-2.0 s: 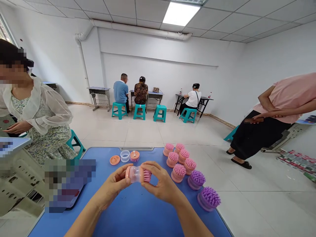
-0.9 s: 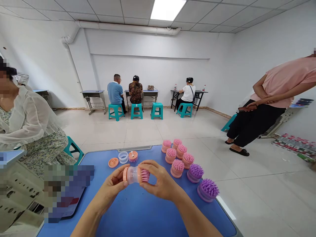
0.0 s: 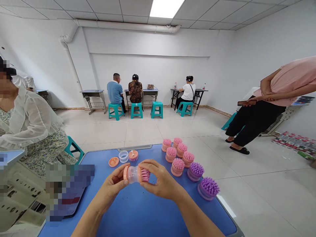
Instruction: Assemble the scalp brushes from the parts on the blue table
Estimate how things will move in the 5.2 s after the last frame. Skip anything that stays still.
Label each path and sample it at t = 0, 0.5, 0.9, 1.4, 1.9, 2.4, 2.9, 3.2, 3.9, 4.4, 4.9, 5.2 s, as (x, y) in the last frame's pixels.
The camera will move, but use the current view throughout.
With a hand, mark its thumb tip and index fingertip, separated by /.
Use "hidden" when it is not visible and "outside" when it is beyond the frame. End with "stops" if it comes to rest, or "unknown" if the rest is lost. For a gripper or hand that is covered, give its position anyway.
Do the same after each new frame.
pink brush head with clear body: (139, 174) (139, 174) (139, 174) (139, 174) (137, 175) (139, 174) (138, 175) (140, 177) (138, 171) (163, 177) (187, 184) (188, 186)
orange round cap: (126, 174) (126, 174) (127, 175) (128, 175) (127, 177) (129, 177) (129, 178) (131, 180) (129, 176) (155, 183) (183, 190) (184, 193)
left hand: (129, 178)/(130, 164) (128, 177)/(130, 164) (130, 179)/(131, 164) (130, 180)/(131, 164) (129, 174)/(136, 169) (134, 183)/(133, 169) (133, 184)/(133, 170) (133, 188)/(135, 171) (134, 181)/(131, 168) (137, 182)/(133, 166) (133, 179)/(135, 172) (130, 179)/(133, 173)
right hand: (143, 183)/(136, 167) (142, 183)/(137, 167) (143, 183)/(136, 168) (141, 182)/(137, 166) (139, 184)/(135, 168) (139, 178)/(138, 161) (138, 183)/(138, 167) (139, 173)/(138, 172) (137, 173)/(136, 167) (160, 183)/(161, 169) (188, 187)/(186, 175) (185, 188)/(189, 174)

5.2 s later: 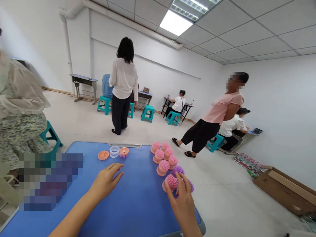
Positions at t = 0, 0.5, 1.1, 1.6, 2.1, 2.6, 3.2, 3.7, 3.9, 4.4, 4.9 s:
pink bristle brush head: (124, 152) (124, 152) (128, 158) (127, 169) (126, 168) (127, 166) (131, 162) (129, 165) (128, 166) (126, 168) (127, 172)
clear plastic brush body: (114, 151) (114, 151) (114, 151) (114, 151) (116, 152) (113, 165) (112, 168) (114, 168) (116, 167) (116, 171) (119, 173)
left hand: (122, 172)/(124, 167) (111, 165)/(114, 165) (110, 166)/(113, 164) (111, 161)/(111, 153) (119, 153)/(116, 147) (118, 171)/(116, 161) (111, 160)/(115, 163) (112, 159)/(117, 165) (115, 163)/(119, 162) (118, 165)/(120, 166) (124, 177)/(121, 168)
right hand: (169, 184)/(174, 173) (123, 161)/(127, 148) (125, 161)/(128, 152) (125, 171)/(125, 164) (125, 172)/(125, 164) (125, 171)/(127, 159) (128, 169)/(131, 156) (126, 173)/(127, 159) (127, 172)/(126, 158) (125, 175)/(124, 162) (127, 167)/(127, 177)

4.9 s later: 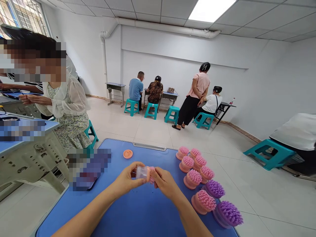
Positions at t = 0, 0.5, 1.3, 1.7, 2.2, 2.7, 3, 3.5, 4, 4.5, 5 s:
pink bristle brush head: (151, 174) (151, 174) (150, 172) (150, 177) (150, 177) (156, 169) (158, 168) (158, 170) (158, 169) (154, 169) (159, 170)
clear plastic brush body: (142, 174) (142, 173) (140, 172) (142, 176) (142, 176) (148, 165) (151, 162) (151, 165) (150, 166) (147, 168) (151, 171)
orange round cap: (128, 153) (128, 153) (128, 153) (128, 153) (128, 153) (128, 153) (128, 153) (128, 157) (135, 174) (138, 169) (141, 173)
left hand: (147, 179)/(145, 169) (147, 178)/(144, 168) (146, 177)/(143, 167) (145, 184)/(145, 170) (146, 188)/(145, 171) (139, 170)/(136, 155) (127, 161)/(127, 153) (129, 164)/(126, 155) (136, 180)/(133, 179) (138, 176)/(137, 172) (142, 180)/(142, 167)
right hand: (151, 169)/(150, 180) (155, 164)/(147, 176) (155, 165)/(147, 172) (149, 172)/(146, 178) (146, 177)/(144, 174) (154, 165)/(153, 164) (157, 163)/(157, 163) (154, 168)/(156, 167) (155, 166)/(155, 164) (152, 168)/(151, 164) (159, 175)/(156, 164)

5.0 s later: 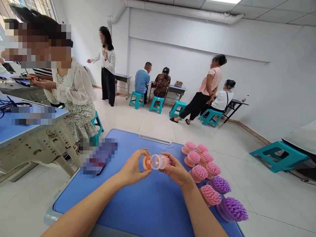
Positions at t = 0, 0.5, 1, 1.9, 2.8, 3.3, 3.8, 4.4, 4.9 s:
pink bristle brush head: (165, 162) (163, 163) (162, 164) (162, 163) (161, 167) (160, 163) stops
clear plastic brush body: (157, 162) (155, 163) (155, 163) (155, 163) (155, 166) (155, 164) (153, 164) (150, 160) (153, 162)
right hand: (166, 166)/(162, 155) (162, 168)/(160, 156) (161, 168)/(159, 156) (158, 168)/(157, 156) (161, 155)/(154, 161) (157, 157)/(155, 162) (159, 157)/(153, 163) (156, 165)/(154, 154) (156, 164)/(155, 154)

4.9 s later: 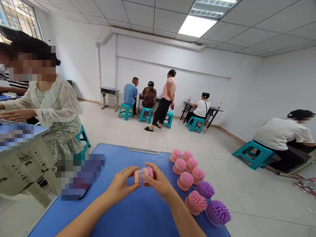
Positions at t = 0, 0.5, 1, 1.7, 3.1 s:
pink bristle brush head: (149, 174) (149, 175) (149, 176) (146, 180) (136, 178)
clear plastic brush body: (142, 176) (143, 177) (142, 178) (140, 183) (133, 186)
left hand: (139, 183)/(139, 169) (138, 182)/(142, 171) (138, 185)/(140, 171) (137, 189)/(139, 181) (134, 190)/(135, 182)
right hand: (144, 177)/(144, 167) (146, 170)/(143, 171) (142, 175)/(143, 172) (142, 174)/(141, 179) (137, 190)/(134, 174)

